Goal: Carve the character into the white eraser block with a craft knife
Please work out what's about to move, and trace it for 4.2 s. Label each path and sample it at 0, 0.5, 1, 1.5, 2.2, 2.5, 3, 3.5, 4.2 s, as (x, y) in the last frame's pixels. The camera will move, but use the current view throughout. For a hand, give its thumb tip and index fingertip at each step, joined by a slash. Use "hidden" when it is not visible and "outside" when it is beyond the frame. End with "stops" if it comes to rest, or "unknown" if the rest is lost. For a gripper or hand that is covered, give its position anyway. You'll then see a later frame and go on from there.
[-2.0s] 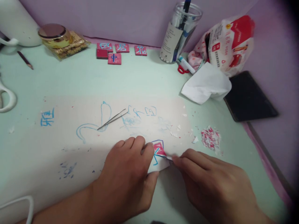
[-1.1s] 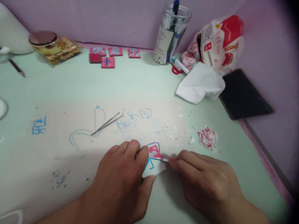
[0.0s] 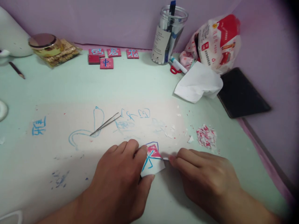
right hand: (185, 161)/(174, 170) (186, 160)/(180, 168) (184, 161)/(174, 166) (179, 162)/(169, 164) (179, 161)/(170, 164) (179, 161)/(169, 164) (182, 163)/(170, 167) (187, 167)/(171, 175) (185, 162)/(171, 170)

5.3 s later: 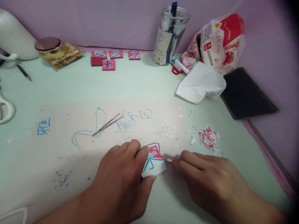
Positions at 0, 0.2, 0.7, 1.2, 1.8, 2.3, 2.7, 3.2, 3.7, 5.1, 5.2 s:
craft knife: (172, 161) (174, 161) (176, 160) (190, 162) (171, 158) (170, 158) (173, 161) (176, 163) (171, 161) (176, 159) (176, 161)
right hand: (193, 166)/(177, 171) (195, 167)/(175, 168) (194, 166)/(181, 170) (190, 161)/(183, 165) (179, 158)/(169, 158) (177, 155)/(167, 156) (179, 159)/(171, 161) (183, 162)/(175, 164) (179, 160)/(169, 160) (184, 160)/(174, 160) (183, 160)/(172, 160)

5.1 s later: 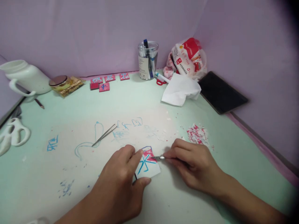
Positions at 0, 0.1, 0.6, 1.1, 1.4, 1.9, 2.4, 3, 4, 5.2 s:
craft knife: (166, 157) (166, 159) (163, 160) (161, 159) (164, 161) (168, 162) (164, 161) (164, 162) (183, 156) (161, 159)
left hand: (142, 174)/(146, 156) (142, 174)/(146, 157) (141, 175)/(146, 158) (141, 175)/(146, 166) (140, 175)/(146, 164) (141, 173)/(148, 160) (140, 174)/(148, 161) (141, 174)/(148, 161) (144, 176)/(147, 159) (146, 179)/(143, 175)
right hand: (174, 157)/(164, 158) (172, 157)/(163, 159) (170, 157)/(161, 160) (169, 156)/(160, 159) (170, 157)/(161, 160) (174, 159)/(168, 163) (172, 161)/(163, 162) (171, 161)/(164, 164) (173, 165)/(170, 153) (161, 158)/(157, 160)

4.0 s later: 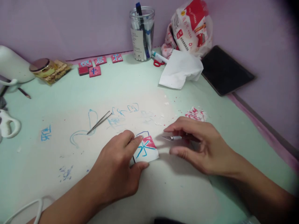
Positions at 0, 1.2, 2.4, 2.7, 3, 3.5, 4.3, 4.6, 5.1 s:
craft knife: (180, 138) (158, 142) (156, 135) (160, 127) (186, 113) (163, 142) (159, 143) (157, 143) (160, 145)
left hand: (141, 158)/(144, 143) (143, 161)/(140, 158) (143, 161)/(141, 157) (144, 160)/(140, 157) (145, 161)/(140, 161) (143, 160)/(142, 153) (143, 160)/(143, 149) (142, 160)/(142, 152) (141, 161)/(145, 150)
right hand: (170, 146)/(167, 136) (158, 141)/(154, 143) (154, 137)/(155, 142) (158, 131)/(158, 136) (173, 115)/(183, 121) (166, 141)/(159, 141) (162, 140)/(155, 142) (163, 139)/(154, 143) (165, 140)/(160, 145)

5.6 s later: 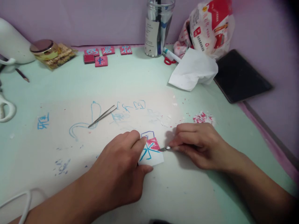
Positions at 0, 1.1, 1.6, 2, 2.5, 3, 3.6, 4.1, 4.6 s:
white eraser block with pink and blue markings: (150, 149) (149, 149) (147, 145) (150, 143) (150, 150) (150, 149) (148, 151) (146, 149) (146, 142)
craft knife: (171, 147) (176, 129) (182, 129) (184, 135) (186, 144) (185, 142) (179, 141) (186, 141) (191, 133)
left hand: (145, 161)/(147, 150) (146, 162)/(146, 143) (148, 156)/(147, 134) (154, 157)/(148, 135) (145, 150)/(155, 147) (147, 148)/(152, 152) (144, 147)/(144, 156) (120, 124)/(119, 121) (145, 150)/(143, 125)
right hand: (176, 144)/(172, 148) (181, 133)/(172, 128) (177, 131)/(174, 122) unknown

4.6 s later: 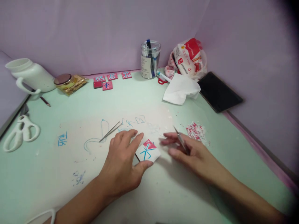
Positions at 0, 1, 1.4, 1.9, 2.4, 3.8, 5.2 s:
craft knife: (182, 142) (175, 144) (171, 148) (167, 147) (164, 146) (164, 145) (175, 136)
left hand: (147, 159)/(144, 137) (144, 163)/(150, 144) (148, 162)/(149, 145) (152, 160)/(148, 142) (152, 160)/(149, 143) (149, 159)/(153, 143) (150, 159)/(153, 143)
right hand: (167, 149)/(163, 137) (175, 145)/(170, 144) (174, 150)/(168, 149) (165, 145)/(163, 147) (164, 144)/(161, 147) (165, 143)/(164, 144) (170, 137)/(172, 140)

